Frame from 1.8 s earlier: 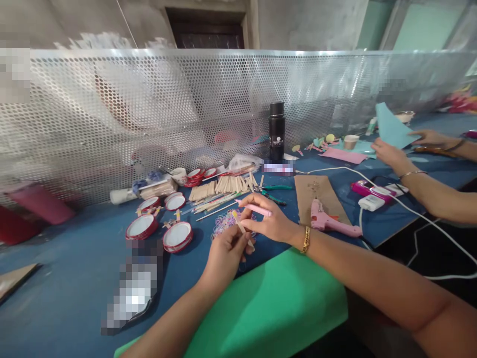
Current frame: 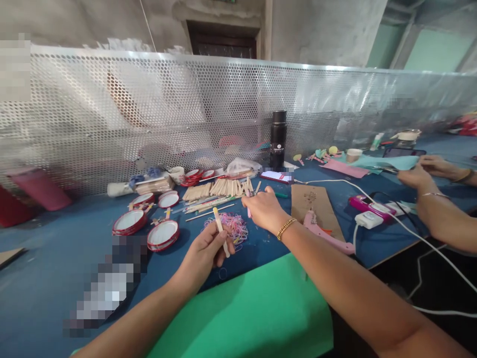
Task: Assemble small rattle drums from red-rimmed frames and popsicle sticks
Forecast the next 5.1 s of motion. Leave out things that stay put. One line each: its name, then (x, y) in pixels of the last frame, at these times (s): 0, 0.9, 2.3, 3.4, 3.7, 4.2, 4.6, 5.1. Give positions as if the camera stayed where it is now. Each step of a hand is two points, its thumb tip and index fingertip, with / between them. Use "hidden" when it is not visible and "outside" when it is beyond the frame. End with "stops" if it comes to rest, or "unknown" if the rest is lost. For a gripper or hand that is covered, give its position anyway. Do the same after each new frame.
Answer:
yellow-tipped popsicle stick: (221, 232) (216, 226) (197, 223) (190, 219) (190, 217) (193, 217) (218, 234) (222, 237)
lilac-pink marker: (248, 205) (246, 215) stops
pink marker: hidden hidden (239, 214) (237, 216) (236, 215) (235, 217) (254, 207) (258, 212)
left hand: (232, 230)/(230, 236) (226, 227)/(227, 234) (213, 218)/(212, 237) (214, 220)/(213, 234) (212, 215)/(212, 239) (215, 216)/(215, 239) (234, 234)/(237, 234) (237, 236)/(238, 242)
right hand: (252, 211)/(246, 208) (251, 212)/(246, 210) (237, 212)/(239, 216) (232, 213)/(237, 221) (231, 213)/(236, 219) (229, 215)/(233, 221) (249, 211)/(246, 205) (267, 209)/(267, 214)

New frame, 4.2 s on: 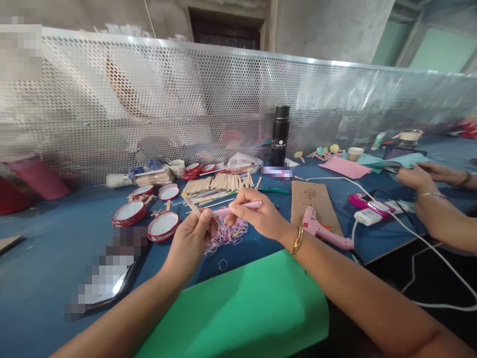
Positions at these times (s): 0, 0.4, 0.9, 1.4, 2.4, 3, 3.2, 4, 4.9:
yellow-tipped popsicle stick: (194, 209) (218, 226) (222, 229) (221, 228) (221, 228) (199, 214) (197, 214) (189, 207) (217, 228)
pink marker: (237, 209) (253, 201) stops
peach marker: hidden hidden hidden hidden (264, 206) (236, 206) (232, 213) (294, 156) (263, 194)
left hand: (216, 208)/(215, 231) (234, 227)/(237, 227) (237, 228)/(238, 235) (236, 228)/(237, 233) (232, 230)/(243, 234) (215, 215)/(219, 226) (219, 214)/(219, 216) (214, 208)/(215, 226) (226, 222)/(231, 236)
right hand: (230, 207)/(234, 213) (249, 205)/(246, 199) (267, 204)/(267, 209) (261, 210)/(264, 211) (268, 209)/(271, 209) (241, 207)/(242, 210) (235, 216)/(234, 217) (293, 150)/(276, 156) (267, 196)/(261, 191)

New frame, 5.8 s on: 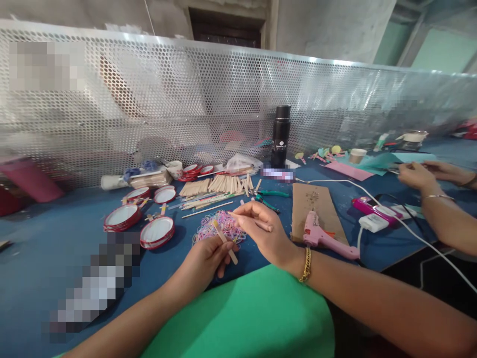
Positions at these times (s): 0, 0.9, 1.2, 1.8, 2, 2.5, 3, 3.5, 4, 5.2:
peach marker: (252, 221) (249, 233) (246, 234) stops
right hand: (239, 218)/(235, 217) (242, 229)/(242, 236) stops

